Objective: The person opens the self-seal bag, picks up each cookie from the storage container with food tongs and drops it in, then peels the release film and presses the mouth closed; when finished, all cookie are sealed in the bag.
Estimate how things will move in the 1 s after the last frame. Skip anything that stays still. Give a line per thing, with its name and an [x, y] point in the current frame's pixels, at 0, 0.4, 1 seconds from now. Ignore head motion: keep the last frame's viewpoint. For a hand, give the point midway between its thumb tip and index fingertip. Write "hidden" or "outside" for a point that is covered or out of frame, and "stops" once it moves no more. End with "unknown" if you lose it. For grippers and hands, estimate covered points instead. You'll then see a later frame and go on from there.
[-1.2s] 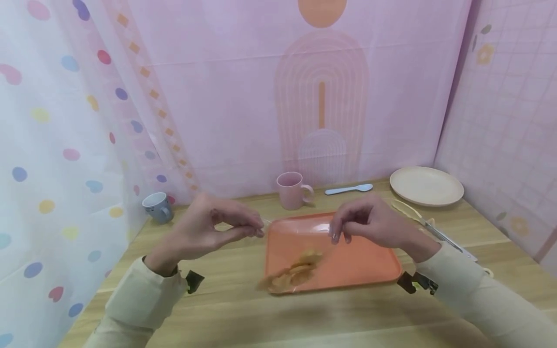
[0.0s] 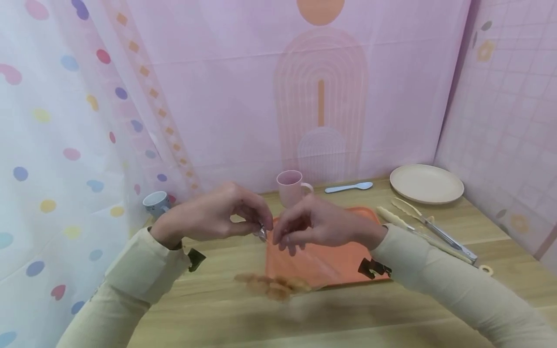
clear self-seal bag of cookies: [278, 271] [270, 262] [273, 263]
left hand: [253, 231] [240, 223] [236, 226]
right hand: [267, 243] [279, 253] [299, 250]

